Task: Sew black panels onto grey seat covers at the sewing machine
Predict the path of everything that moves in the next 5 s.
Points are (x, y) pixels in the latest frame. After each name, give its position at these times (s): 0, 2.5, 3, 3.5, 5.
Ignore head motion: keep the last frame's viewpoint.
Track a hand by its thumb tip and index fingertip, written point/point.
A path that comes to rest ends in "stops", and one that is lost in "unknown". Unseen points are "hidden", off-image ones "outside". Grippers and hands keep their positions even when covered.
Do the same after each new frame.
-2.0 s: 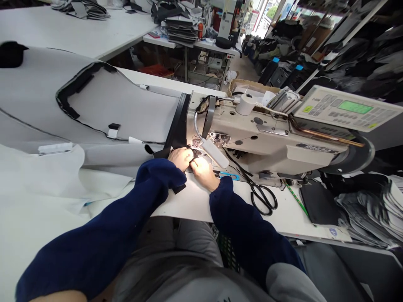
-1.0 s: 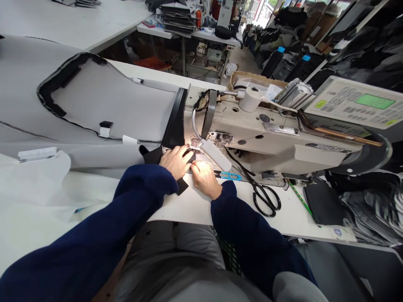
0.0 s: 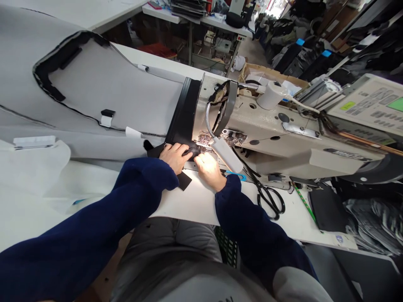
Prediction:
grey seat cover with black panels: (79, 99) hidden outside outside outside

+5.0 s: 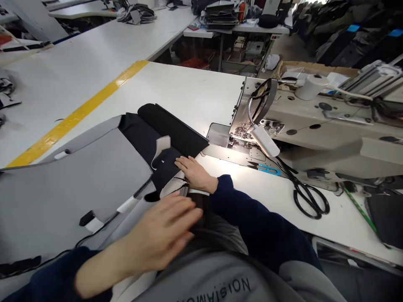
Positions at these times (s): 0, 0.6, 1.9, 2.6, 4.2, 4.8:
grey seat cover with black panels: (66, 206) (74, 207) (123, 164) (137, 158) (146, 155) (153, 157)
left hand: (181, 221)/(191, 203) (169, 158)/(166, 161) (198, 130)/(199, 130) (213, 145)/(214, 149) (218, 146)/(223, 147) (222, 150)/(227, 152)
right hand: (185, 177)/(176, 163) (185, 168)/(182, 155) (191, 162)/(189, 153) (207, 164)/(206, 157) unknown

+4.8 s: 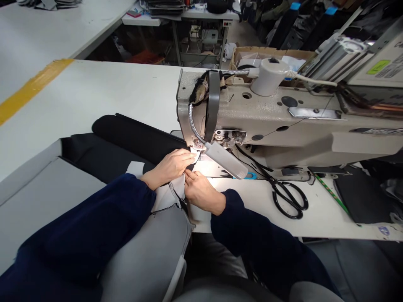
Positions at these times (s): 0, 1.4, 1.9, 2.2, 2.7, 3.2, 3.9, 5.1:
grey seat cover with black panels: (69, 214) (71, 213) (74, 214) (76, 214) (73, 210) (74, 207) (73, 203) (71, 193)
left hand: (187, 163)/(194, 163) (210, 190)/(208, 203) unknown
right hand: (185, 186)/(185, 184) (200, 176)/(194, 174) (198, 188)/(196, 193) (200, 189)/(196, 193) (199, 188)/(197, 195) (201, 187)/(197, 192) (203, 171)/(198, 175) (203, 170)/(197, 173)

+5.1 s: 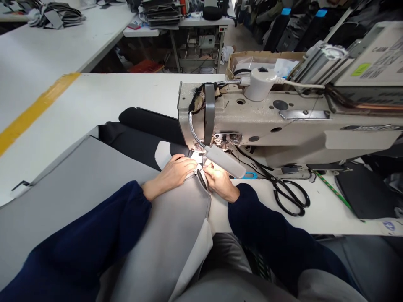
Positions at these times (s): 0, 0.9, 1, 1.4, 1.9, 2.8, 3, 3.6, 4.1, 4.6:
grey seat cover with black panels: (85, 197) (90, 194) (89, 193) (89, 190) (88, 180) (90, 162) (90, 160) (87, 181) (98, 157) (97, 159)
left hand: (192, 171)/(198, 170) (190, 171)/(197, 171) (190, 171)/(198, 171) (189, 171)/(198, 172) (191, 162)/(196, 165) (190, 157)/(197, 160) (193, 159)/(195, 163) (196, 169)/(201, 166) (195, 165)/(201, 161) (200, 168)/(200, 160)
right hand: (205, 171)/(200, 175) (208, 183)/(203, 175) (207, 180)/(202, 178) (210, 181)/(205, 184) (207, 174)/(201, 172) (203, 172)/(200, 172) (205, 174)/(199, 171) (206, 176)/(201, 165) (205, 173)/(202, 168) (209, 171)/(203, 165)

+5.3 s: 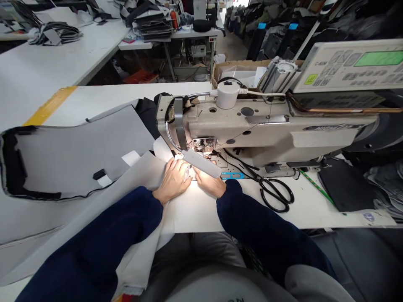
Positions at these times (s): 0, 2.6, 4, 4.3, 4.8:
grey seat cover with black panels: (88, 168) (67, 179) (24, 193) (26, 191) (35, 183)
left hand: (189, 174)/(191, 168) (171, 169)/(171, 171) (149, 195)/(145, 201) (161, 178)/(178, 172) (159, 184)/(177, 183)
right hand: (198, 171)/(194, 167) (199, 170)/(197, 168) (161, 203)/(162, 197) (137, 226)/(128, 219) (136, 211)/(134, 206)

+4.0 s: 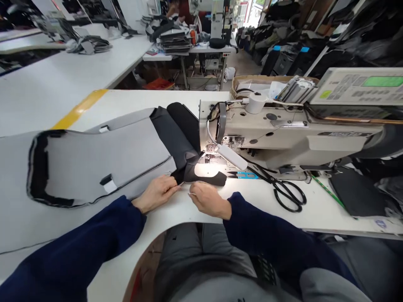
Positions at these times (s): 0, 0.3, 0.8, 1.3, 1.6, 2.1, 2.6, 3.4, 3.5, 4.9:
grey seat cover with black panels: (91, 172) (94, 170) (100, 164) (106, 168) (103, 170) (104, 179) (112, 175) (128, 156) (128, 156) (127, 161)
left hand: (178, 186)/(173, 191) (188, 172)/(201, 169) (186, 177)/(200, 178) (175, 174)/(179, 177) (187, 175)/(194, 171) (181, 177)/(188, 175) (191, 173)/(200, 168) (201, 164)/(203, 164) (200, 165)/(203, 165) (195, 155)/(199, 158)
right hand: (186, 194)/(186, 190) (165, 213)/(158, 206) (164, 200)/(161, 196) (184, 196)/(183, 194) (183, 201)/(182, 196) (190, 194)/(187, 187) (196, 190)/(191, 181) (203, 181)/(198, 171) (203, 181)/(199, 172) (207, 185)/(203, 180)

